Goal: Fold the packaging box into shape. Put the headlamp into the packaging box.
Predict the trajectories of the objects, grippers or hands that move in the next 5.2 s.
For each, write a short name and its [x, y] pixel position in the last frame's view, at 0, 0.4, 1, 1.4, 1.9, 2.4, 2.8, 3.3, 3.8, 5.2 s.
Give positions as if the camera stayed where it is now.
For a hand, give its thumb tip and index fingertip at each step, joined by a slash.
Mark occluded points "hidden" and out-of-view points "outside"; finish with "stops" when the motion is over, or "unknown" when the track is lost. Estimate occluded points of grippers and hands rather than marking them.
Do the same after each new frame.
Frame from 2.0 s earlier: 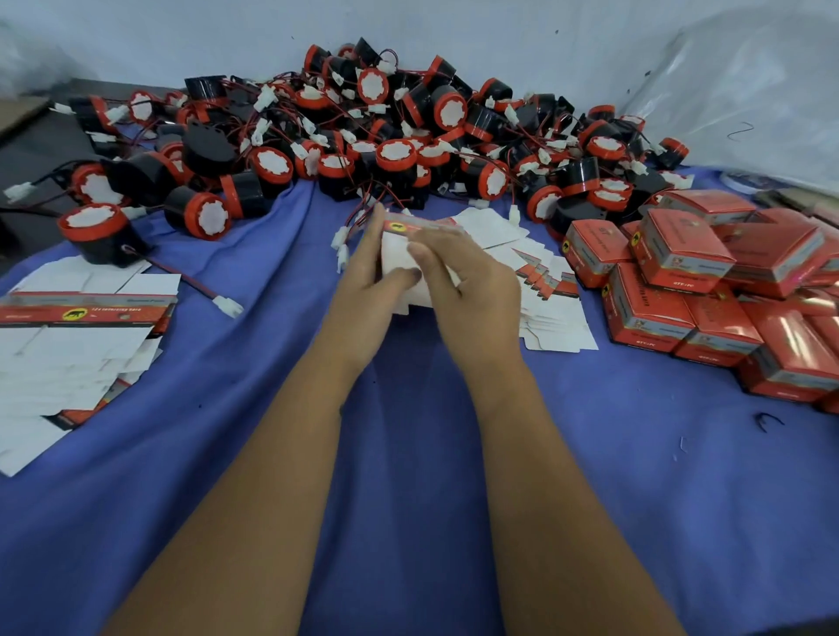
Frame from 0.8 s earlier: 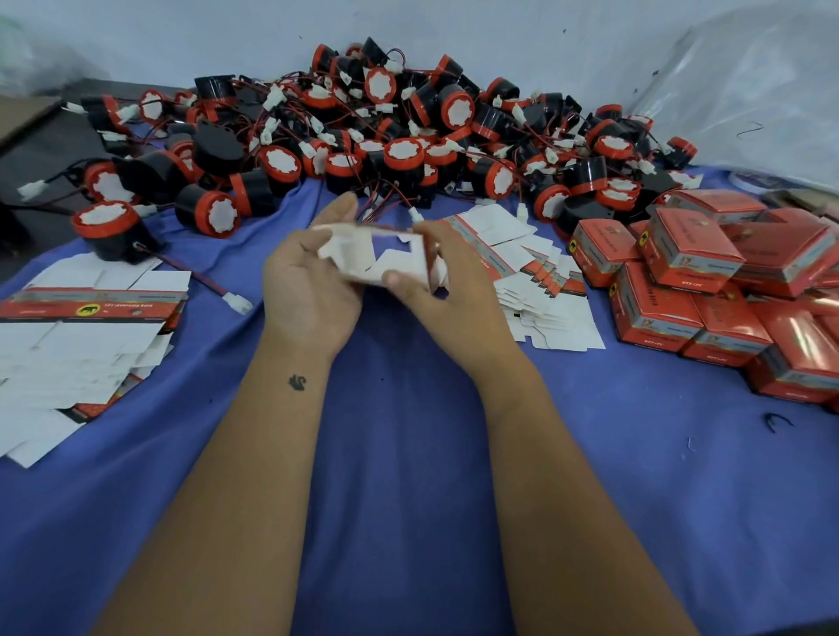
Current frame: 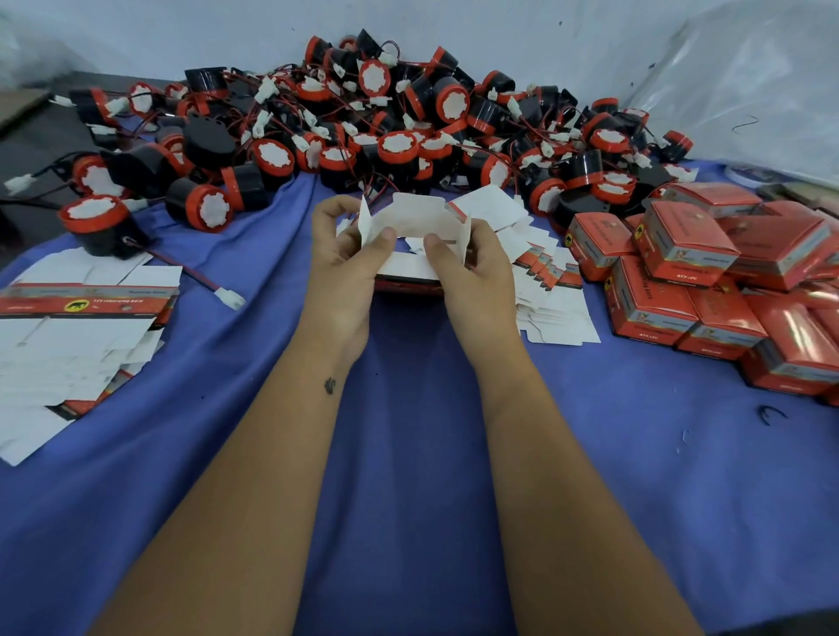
red and white packaging box: [413, 249] [422, 250] [412, 252] [421, 264] [411, 256] [392, 264] [390, 247] [389, 250] [395, 242] [395, 242]
black and red headlamp with wire: [100, 224] [100, 224] [100, 224] [100, 224] [100, 224] [100, 224] [100, 224] [112, 229] [258, 236] [324, 253]
left hand: [395, 234]/[374, 207] [398, 230]/[410, 190] [376, 228]/[398, 202] [391, 247]/[418, 231] [397, 249]/[398, 206] [358, 220]/[354, 225] [363, 238]/[361, 200] [291, 256]/[298, 276] [338, 218]/[361, 206] [318, 240]/[313, 218]
right hand: [431, 236]/[434, 228] [435, 231]/[428, 219] [428, 247]/[423, 206] [438, 258]/[418, 229] [438, 237]/[431, 220] [417, 236]/[420, 213] [387, 257]/[432, 197] [412, 264]/[456, 206] [359, 277]/[356, 229] [428, 223]/[428, 251]

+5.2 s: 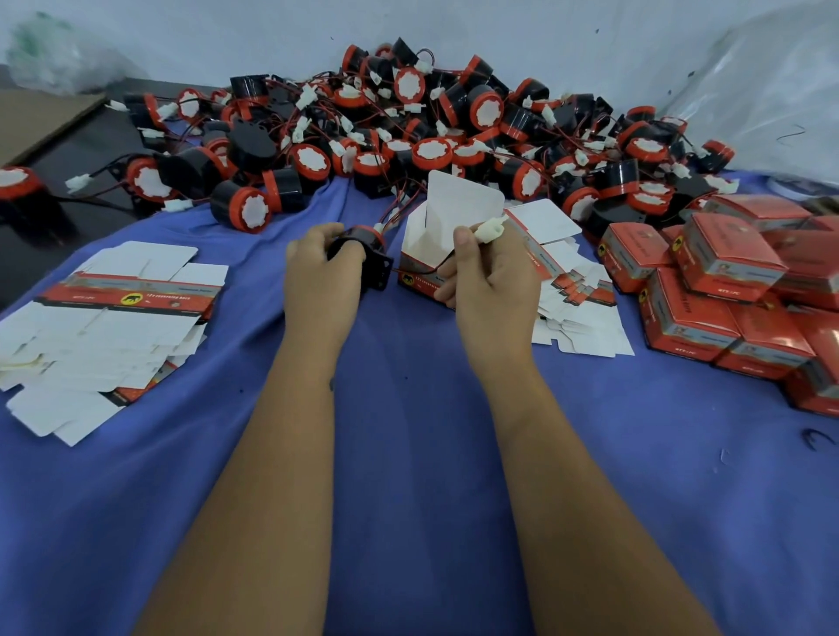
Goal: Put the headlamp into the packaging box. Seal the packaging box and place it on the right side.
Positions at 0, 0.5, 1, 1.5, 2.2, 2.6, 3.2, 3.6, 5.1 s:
red and white packaging box: [439, 256] [439, 256] [439, 256] [456, 262] [451, 270] [454, 274] [448, 274] stops
black and red headlamp with wire: [363, 256] [364, 220] [449, 232] [437, 258] [433, 268] [435, 274] [429, 266] [426, 267] hidden
left hand: [354, 243]/[349, 222] [356, 219]/[320, 177] [436, 262]/[439, 212] [445, 264]/[414, 215] [446, 261]/[430, 235] [447, 268]/[445, 251] [446, 239]/[432, 242] [449, 257]/[435, 242] [426, 255]/[432, 234]
right hand: [464, 230]/[463, 257] [531, 213]/[510, 229] [545, 213]/[530, 227] [506, 219]/[498, 250] [536, 225]/[499, 216] [461, 257]/[471, 224] [461, 262]/[461, 232] [468, 263]/[459, 233] [458, 264]/[458, 242]

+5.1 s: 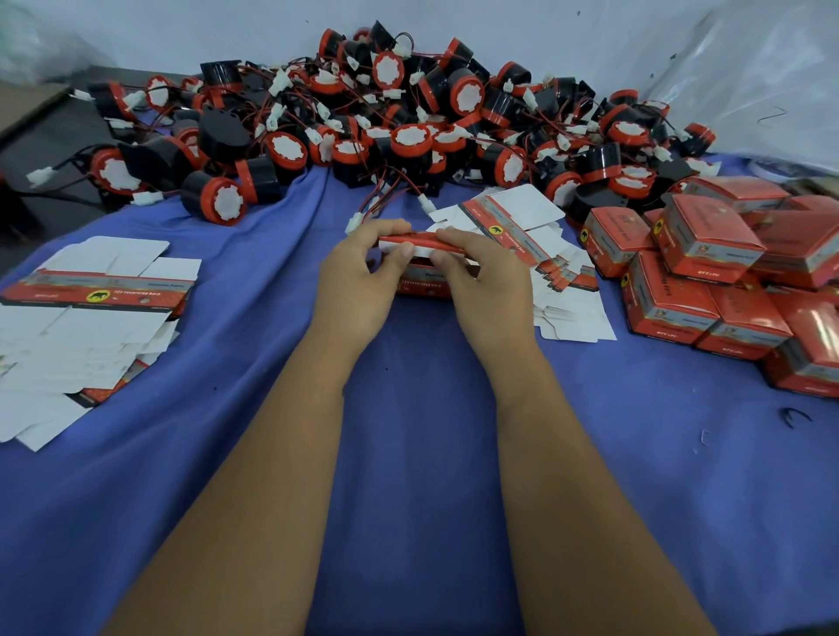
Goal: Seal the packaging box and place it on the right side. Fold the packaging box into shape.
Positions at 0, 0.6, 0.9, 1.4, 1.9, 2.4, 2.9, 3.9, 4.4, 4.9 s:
red and white packaging box: [422, 265] [422, 256] [424, 253] [482, 228] [648, 276] [643, 290] stops
red and white packaging box: [505, 229] [505, 229] [505, 229] [505, 229] [505, 229] [491, 222] [441, 219] [397, 219] [409, 239] [393, 241]
left hand: [405, 244]/[411, 222] [420, 270]/[415, 243] [414, 267]/[415, 244] [440, 240]/[467, 210] [573, 338]/[583, 303] [503, 277]/[527, 284] [389, 243]/[389, 216] [364, 207]/[352, 167] [410, 232]/[408, 186] [333, 207]/[368, 205]
right hand: [439, 252]/[438, 230] [448, 264]/[442, 247] [440, 273]/[443, 273] [451, 253]/[497, 208] [627, 299]/[677, 293] [543, 222]/[531, 201] [448, 234]/[447, 242] [450, 226]/[448, 240] [437, 219]/[424, 204] [453, 276]/[418, 190]

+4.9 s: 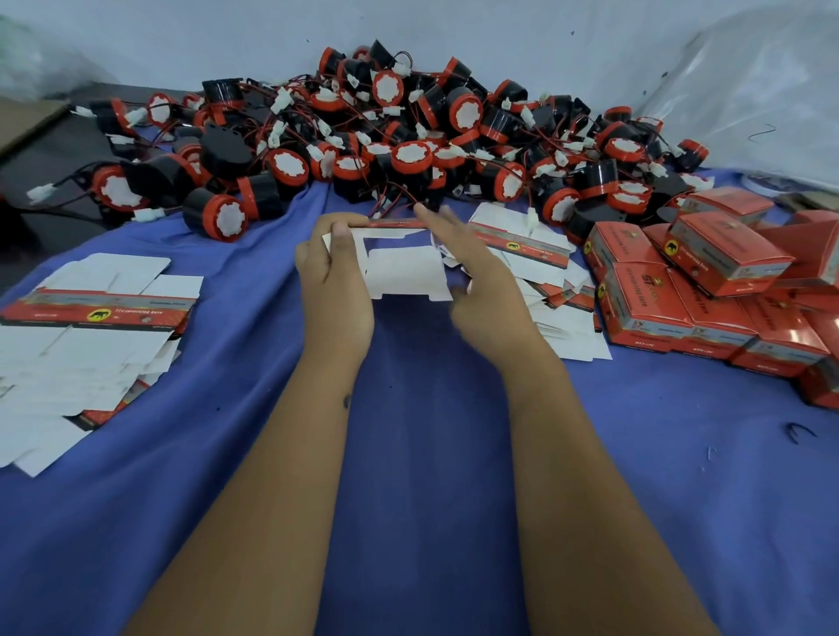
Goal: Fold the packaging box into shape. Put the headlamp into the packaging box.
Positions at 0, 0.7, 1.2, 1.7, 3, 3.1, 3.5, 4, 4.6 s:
red and white packaging box: [397, 260] [437, 248] [420, 260] [426, 258] [430, 261] [427, 264] [367, 245] [317, 230] [300, 237]
left hand: [337, 225]/[371, 223] [406, 229]/[412, 204] [390, 249]/[405, 200] [388, 241]/[402, 211] [397, 222]/[419, 216] [409, 227]/[409, 191] [341, 246]/[342, 231] [269, 247]/[268, 233] [259, 260]/[258, 249]
right hand: [456, 292]/[420, 208] [449, 220]/[451, 227] [434, 253]/[425, 220] [480, 209]/[432, 204] [460, 217]/[426, 209] [444, 245]/[433, 221] [406, 263]/[404, 250] [419, 237]/[421, 216] [507, 238]/[515, 248]

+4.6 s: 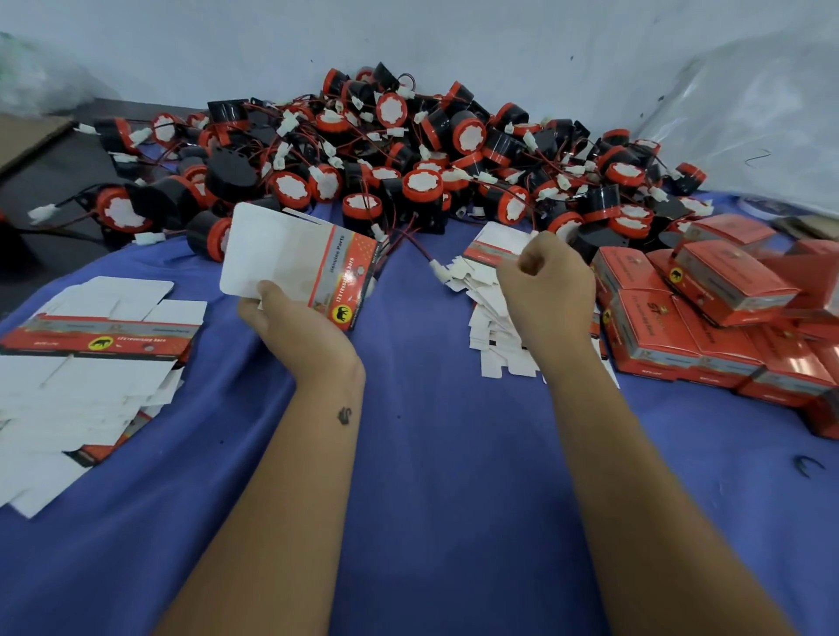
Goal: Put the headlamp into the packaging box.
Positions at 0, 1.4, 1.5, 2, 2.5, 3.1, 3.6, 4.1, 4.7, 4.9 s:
red and white packaging box: [308, 266] [345, 258] [348, 260] [401, 282] [408, 274] [420, 293] [430, 300] stops
black and red headlamp with wire: [363, 212] [405, 304] [409, 304] [516, 256] [436, 277] [416, 308] [419, 309] [424, 310] [418, 308] [415, 306]
left hand: [265, 287]/[264, 275] [298, 274]/[288, 264] [300, 274]/[292, 260] [374, 257]/[364, 230] [388, 258]/[389, 239] [406, 293]/[393, 243] [406, 295]/[405, 241] [416, 270]/[406, 239] [419, 292]/[409, 258] [414, 292]/[411, 255]
right hand: [514, 266]/[522, 277] [394, 321]/[420, 262] [375, 331]/[395, 284] [481, 253]/[537, 214] [412, 296]/[440, 271] [449, 282]/[458, 314] [453, 253]/[449, 286] [443, 306]/[450, 318] [483, 282]/[480, 264] [436, 296]/[449, 279]

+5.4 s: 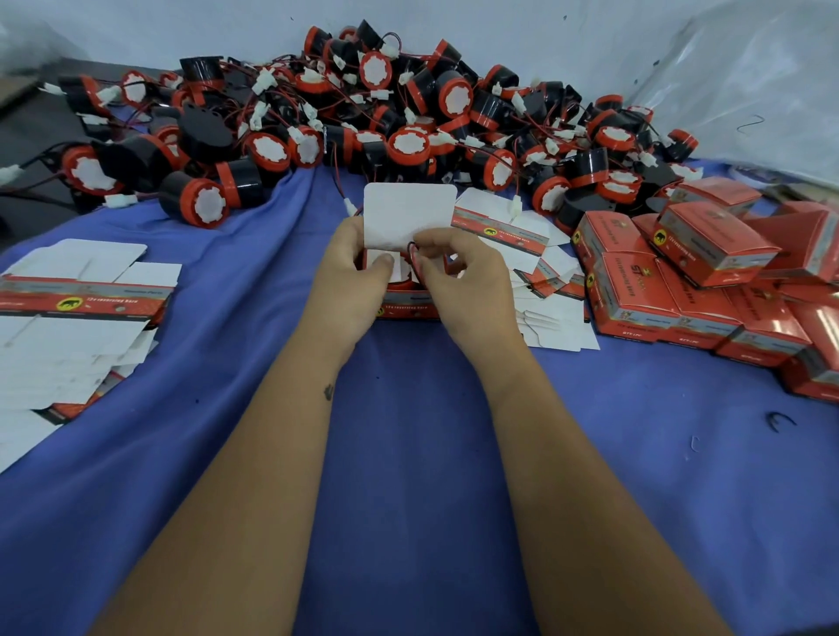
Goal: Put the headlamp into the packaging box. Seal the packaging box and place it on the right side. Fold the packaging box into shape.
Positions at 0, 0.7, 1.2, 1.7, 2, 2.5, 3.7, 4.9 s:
red and white packaging box: [408, 265] [403, 283] [402, 270] [408, 271] [406, 267] [407, 263] [692, 246] [692, 246]
red and white packaging box: [499, 231] [499, 231] [499, 231] [499, 231] [499, 231] [499, 231] [506, 219] [427, 239]
left hand: [382, 260]/[390, 222] [364, 256]/[385, 249] [381, 277]/[392, 236] [389, 258]/[402, 234] [375, 254]/[390, 227] [383, 280]/[390, 253] [450, 279]/[474, 253] [409, 268]/[392, 207]
right hand: [418, 254]/[412, 237] [450, 266]/[420, 256] [406, 283]/[416, 244] [423, 258]/[421, 237] [435, 260]/[429, 246] [426, 278]/[430, 265] [553, 225]/[546, 194] [457, 244]/[449, 229]

